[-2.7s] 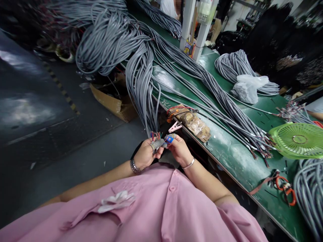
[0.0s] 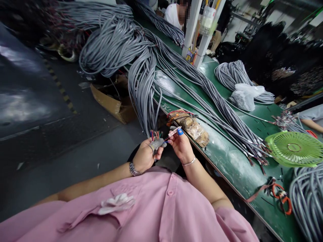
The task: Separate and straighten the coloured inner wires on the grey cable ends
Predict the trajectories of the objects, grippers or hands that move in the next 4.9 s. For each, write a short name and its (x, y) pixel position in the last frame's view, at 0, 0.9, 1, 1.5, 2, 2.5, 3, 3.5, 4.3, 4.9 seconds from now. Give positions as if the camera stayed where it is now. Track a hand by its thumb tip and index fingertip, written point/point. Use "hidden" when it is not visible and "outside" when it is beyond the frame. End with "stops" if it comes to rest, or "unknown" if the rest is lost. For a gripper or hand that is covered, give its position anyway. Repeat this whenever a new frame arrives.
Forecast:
grey cable with coloured wires: (157, 139) (158, 137) (158, 137) (153, 137) (158, 136) (154, 138) (157, 137) (159, 138) (150, 135) (151, 139)
left hand: (163, 140)/(163, 144) (163, 137)/(163, 141) (163, 137)/(163, 141) (160, 139)/(158, 140) (163, 139)/(162, 141) (160, 142)/(159, 142) (162, 140)/(161, 138) (163, 140)/(163, 138) (157, 137)/(156, 140) (157, 140)/(156, 142)
right hand: (180, 129)/(173, 130) (180, 129)/(174, 130) (180, 129)/(174, 130) (180, 130)/(173, 132) (179, 129)/(175, 130) (181, 128)/(173, 132) (179, 129)/(175, 133) (181, 128)/(173, 132) (181, 133)/(172, 137) (170, 139)/(168, 139)

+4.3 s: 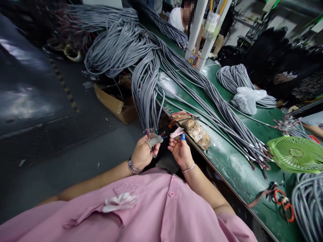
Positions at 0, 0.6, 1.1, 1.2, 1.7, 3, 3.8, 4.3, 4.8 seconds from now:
grey cable with coloured wires: (152, 136) (153, 140) (159, 138) (159, 137) (159, 139) (175, 171) (192, 173) hidden hidden
grey cable with coloured wires: hidden hidden hidden hidden hidden (128, 159) (130, 165) (131, 163) (165, 159)
left hand: (159, 139)/(158, 141) (159, 141)/(159, 144) (166, 140)/(163, 142) (166, 140)/(164, 142) (165, 142)/(163, 144) (138, 150)/(143, 150) (137, 165)/(139, 166) (147, 164)/(149, 161) (167, 168)/(169, 156)
right hand: (183, 135)/(174, 138) (172, 141)/(170, 141) (184, 132)/(178, 136) (184, 132)/(176, 135) (187, 132)/(176, 134) (184, 158)/(183, 154) (193, 175)/(189, 170) (176, 176)/(176, 179) (166, 168)/(168, 161)

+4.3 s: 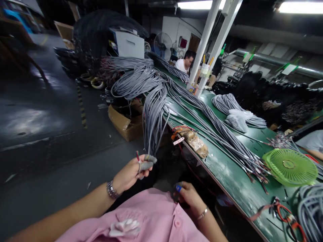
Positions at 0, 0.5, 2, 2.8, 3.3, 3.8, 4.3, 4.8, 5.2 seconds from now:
grey cable with coloured wires: (140, 161) (168, 160) (166, 148) (166, 153) (166, 154) (166, 153) (168, 150) (170, 148) (171, 148)
left hand: (153, 164)/(154, 162) (169, 169)/(171, 160) (166, 152)/(165, 154) (169, 158)/(165, 160) (167, 157)/(165, 160) (166, 155)/(164, 158) (168, 150)/(166, 154) (171, 148)/(170, 153) (172, 148)/(171, 152)
right hand: (176, 185)/(176, 189) (169, 166)/(171, 162) (173, 154)/(172, 155) (170, 151)/(170, 151) (169, 150)/(170, 152) (170, 149)/(171, 151) (184, 139)/(177, 144) (185, 137)/(176, 141) (185, 136)/(176, 139)

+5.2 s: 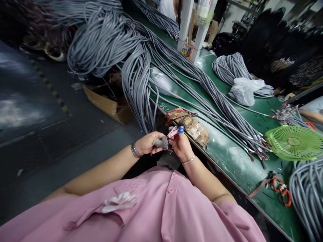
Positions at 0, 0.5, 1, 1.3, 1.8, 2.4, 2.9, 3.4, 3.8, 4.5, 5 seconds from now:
left hand: (166, 144)/(166, 148) (163, 146)/(163, 149) (165, 144)/(165, 147) (166, 144)/(165, 147) (164, 146)/(163, 149) (166, 144)/(164, 147) (162, 145)/(159, 148) (165, 144)/(163, 146) (163, 145)/(161, 148) (164, 142)/(161, 145) (165, 143)/(163, 145)

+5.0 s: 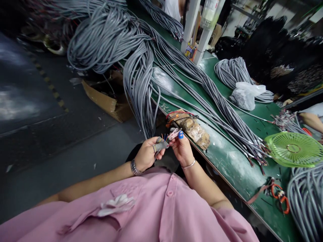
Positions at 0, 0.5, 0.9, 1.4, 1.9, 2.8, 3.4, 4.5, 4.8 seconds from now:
grey cable with coloured wires: (164, 142) (163, 142) (162, 144) (163, 143) (163, 142) (163, 142) (161, 143) (161, 145) (162, 152)
left hand: (165, 145)/(163, 147) (166, 145)/(163, 148) (164, 147)/(162, 151) (166, 145)/(163, 149) (165, 144)/(162, 146) (165, 145)/(162, 148) (163, 148)/(161, 150) (163, 149)/(161, 152) (165, 157)/(164, 158)
right hand: (181, 132)/(174, 135) (180, 132)/(174, 135) (180, 133)/(174, 135) (179, 133)/(174, 135) (179, 133)/(174, 136) (179, 133)/(174, 135) (178, 134)/(174, 136) (181, 136)/(171, 141) (166, 151)/(167, 151)

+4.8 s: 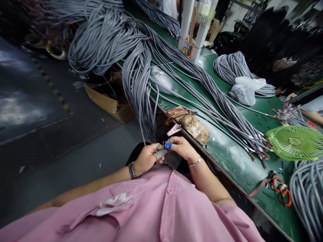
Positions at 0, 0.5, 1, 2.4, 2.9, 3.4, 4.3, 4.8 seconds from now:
grey cable with coloured wires: (162, 148) (158, 144) (161, 144) (158, 144) (156, 141) (158, 143) (162, 138) (163, 138)
left hand: (165, 153)/(165, 154) (165, 145)/(164, 148) (165, 148)/(165, 152) (161, 146)/(161, 147) (161, 143)/(160, 145) (163, 146)/(162, 148) (167, 142)/(166, 145) (167, 142)/(166, 144)
right hand: (166, 146)/(167, 147) (170, 147)/(170, 144) (167, 143)/(168, 144) (164, 142)/(166, 142) (166, 143)/(168, 144) (166, 139)/(168, 142) (180, 128)/(171, 130) (180, 127)/(173, 131)

